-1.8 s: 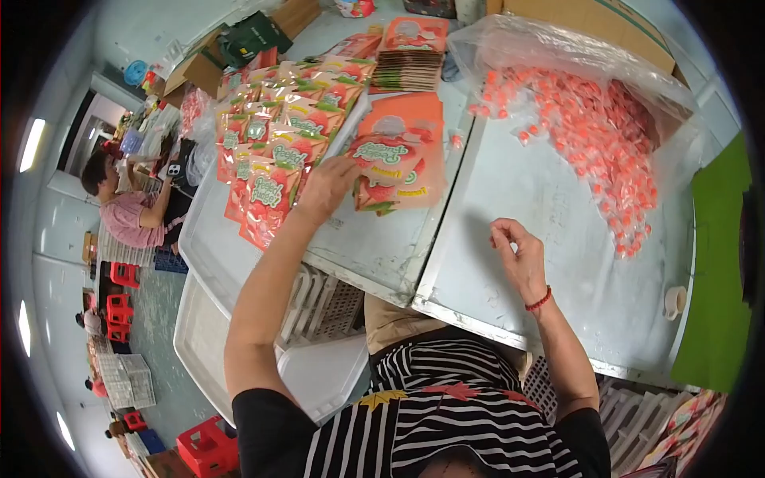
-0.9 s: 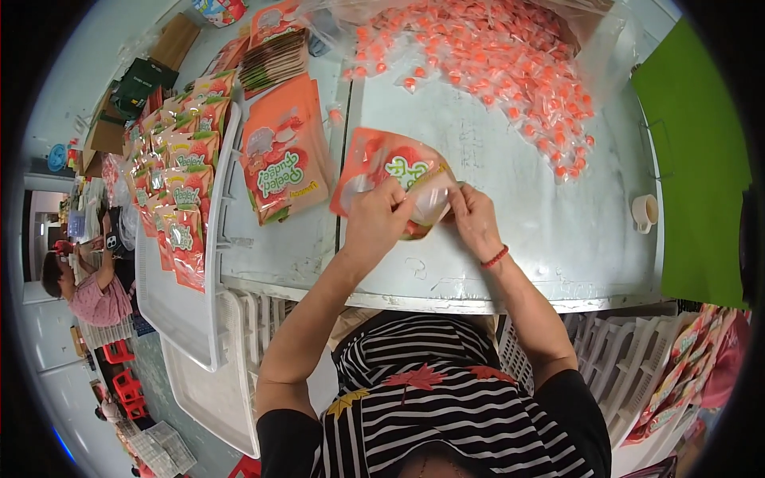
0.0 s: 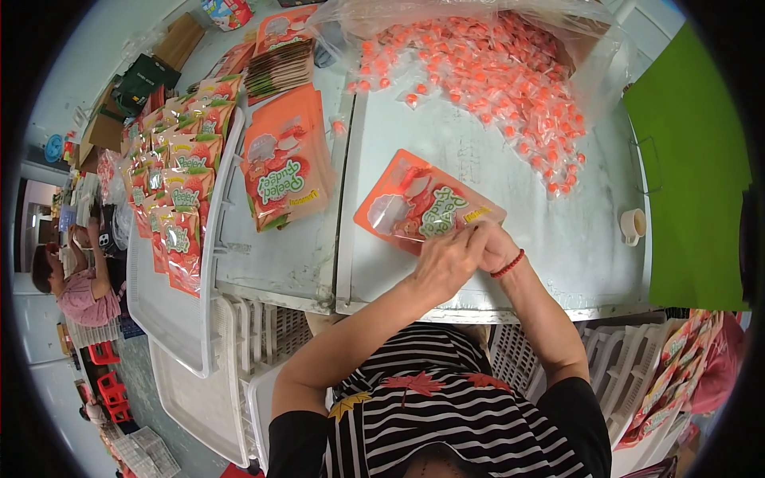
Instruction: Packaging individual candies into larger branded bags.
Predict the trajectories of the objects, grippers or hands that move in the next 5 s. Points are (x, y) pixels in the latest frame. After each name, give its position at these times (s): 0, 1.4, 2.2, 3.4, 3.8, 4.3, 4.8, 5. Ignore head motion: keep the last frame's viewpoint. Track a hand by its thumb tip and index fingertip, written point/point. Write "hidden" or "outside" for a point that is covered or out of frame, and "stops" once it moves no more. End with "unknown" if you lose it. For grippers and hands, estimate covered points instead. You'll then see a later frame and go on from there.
orange Peeled Fudge pouch: (426, 206) (326, 246) (312, 244) (304, 241) (303, 245) (300, 244) (298, 246) (315, 235)
bunch of wrapped orange candies: hidden (450, 174) (412, 208) (397, 220) stops
bunch of wrapped orange candies: hidden hidden hidden (470, 164) (470, 164) (452, 157) (451, 192) (432, 216)
left hand: (470, 251)/(480, 222) (340, 254)/(298, 207) (323, 254)/(284, 211) (317, 255)/(276, 211) (318, 255)/(278, 211) (312, 252)/(273, 212) (316, 257)/(271, 216) (329, 246)/(290, 203)
right hand: (467, 209)/(444, 206) (438, 179)/(440, 160) (387, 217)/(390, 191) (555, 146)/(542, 138) (508, 152)/(507, 139) (433, 166)/(436, 138) (435, 202)/(434, 176) (417, 213)/(419, 187)

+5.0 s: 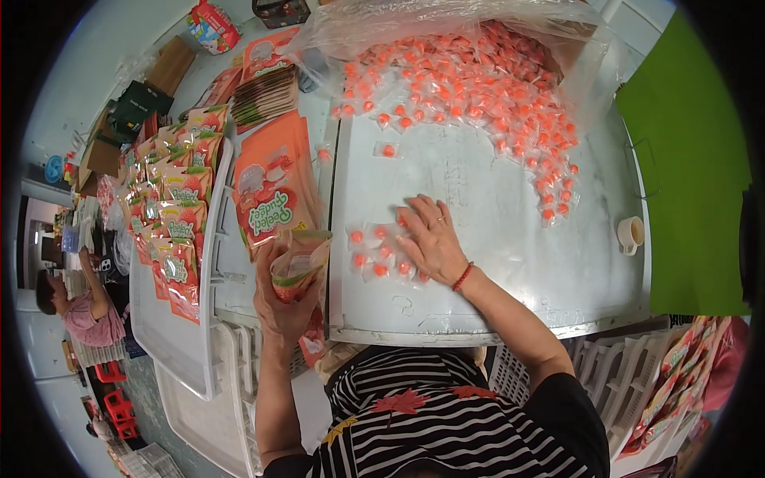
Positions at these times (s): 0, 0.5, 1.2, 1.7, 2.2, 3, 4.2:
orange Peeled Fudge pouch: (299, 270) (299, 266) (294, 265) (291, 271) (294, 273) (365, 255) (359, 228)
bunch of wrapped orange candies: hidden (529, 194) (491, 213) (491, 213) (489, 213) (472, 231) (349, 230)
left hand: (313, 278)/(271, 241) (314, 282)/(272, 239) (309, 278)/(266, 238) (307, 284)/(263, 246) (308, 286)/(265, 247) (388, 272)/(362, 221) (373, 250)/(326, 208)
right hand: (400, 239)/(402, 212) (519, 202)/(526, 187) (527, 225)/(532, 215) (514, 221)/(513, 215) (504, 188)/(498, 170) (459, 229)/(463, 223) (307, 260)/(320, 231)

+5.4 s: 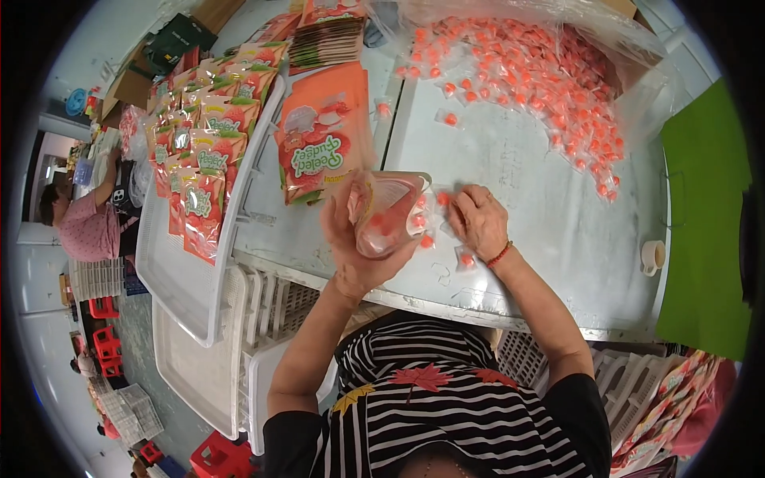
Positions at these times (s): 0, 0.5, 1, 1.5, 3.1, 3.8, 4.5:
orange Peeled Fudge pouch: (385, 215) (395, 197) (395, 203) (392, 203) (342, 161) (382, 178) (409, 185)
left hand: (424, 238)/(346, 188) (431, 231)/(377, 160) (428, 225)/(397, 166) (426, 228)/(392, 166) (312, 176)/(308, 160) (364, 207)/(364, 202) (393, 180)/(407, 172)
right hand: (453, 211)/(455, 201) (454, 207)/(434, 196) (443, 190)/(423, 183) (424, 152)/(437, 135) (428, 228)/(436, 179) (443, 194)/(446, 191) (414, 104)/(429, 120)

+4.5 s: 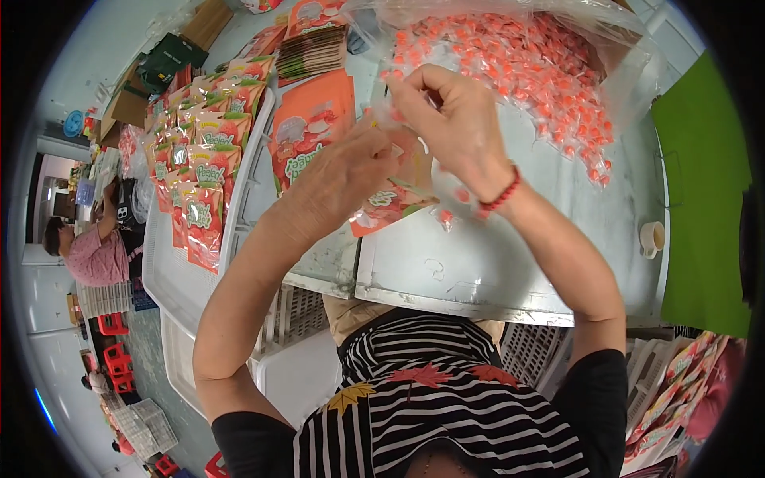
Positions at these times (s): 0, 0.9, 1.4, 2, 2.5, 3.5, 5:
orange Peeled Fudge pouch: (392, 185) (373, 173) (304, 158) (313, 161) (410, 176) (411, 167) (382, 211)
left hand: (377, 182)/(389, 173) (352, 185)/(343, 167) (274, 177)/(268, 161) (294, 190)/(286, 173) (394, 185)/(388, 172) (399, 192)/(392, 186) (368, 199)/(378, 190)
right hand: (388, 107)/(406, 121) (475, 96)/(446, 109) (436, 229)/(457, 182) (397, 208)/(399, 196) (492, 62)/(489, 85) (400, 122)/(402, 124) (432, 219)/(440, 199)

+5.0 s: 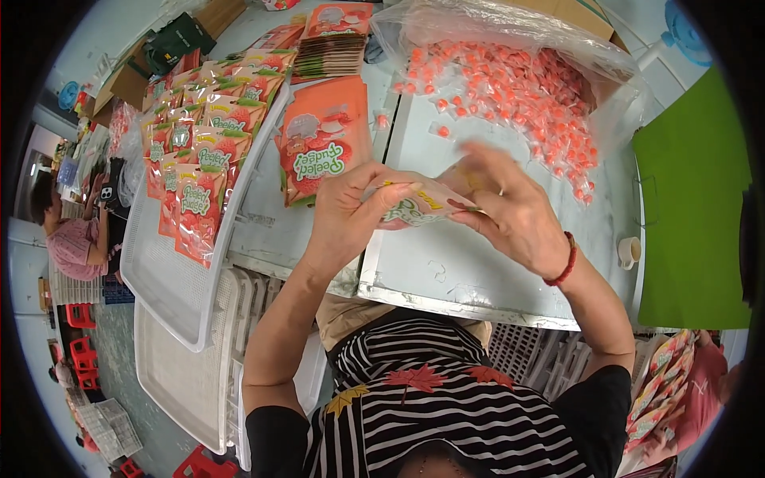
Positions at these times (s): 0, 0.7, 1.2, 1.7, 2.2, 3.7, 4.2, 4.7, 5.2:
orange Peeled Fudge pouch: (416, 201) (404, 229) (393, 239) (390, 227) (376, 227) (150, 176) (147, 178) (157, 183) (157, 183)
left hand: (406, 188)/(413, 181) (395, 200)/(404, 189) (399, 210)/(408, 201) (385, 189)/(395, 182) (383, 182)/(393, 175) (164, 183)/(148, 187) (153, 179)/(149, 178) (341, 201)/(338, 172) (320, 202)/(325, 193)
right hand: (459, 212)/(470, 193) (442, 228)/(450, 217) (425, 228)/(435, 214) (449, 234)/(460, 220) (441, 222)/(448, 216) (410, 202)/(406, 211) (418, 229)/(415, 233) (437, 245)/(431, 247) (431, 231)/(430, 219)

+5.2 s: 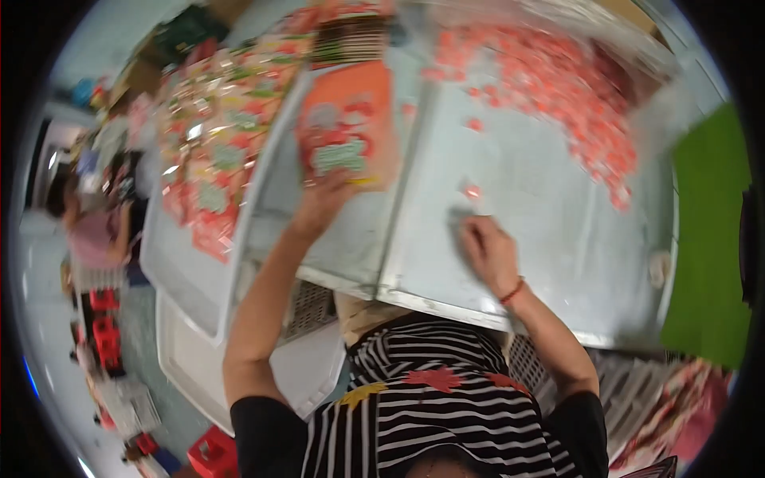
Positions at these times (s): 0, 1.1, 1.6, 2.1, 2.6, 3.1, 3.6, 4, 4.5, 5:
orange Peeled Fudge pouch: (174, 185) (172, 175) (161, 184) (183, 159) (425, 274) (445, 301) (468, 300) (481, 288) (476, 317) (458, 236)
left hand: (350, 195)/(356, 186) (192, 138)/(177, 156) (159, 167)/(153, 177) (237, 159)/(228, 173) (409, 229)/(391, 230) (434, 270)/(420, 269) (446, 270)/(440, 258) (451, 259)/(441, 258) (447, 242)/(448, 221) (422, 208)/(414, 170)
right hand: (467, 236)/(467, 223) (503, 211)/(500, 199) (497, 207)/(495, 196) (471, 195)/(461, 172) (462, 236)/(444, 208) (481, 292)/(465, 265) (480, 292)/(468, 268) (486, 295)/(477, 273) (460, 288)/(483, 259) (455, 276)/(467, 245)

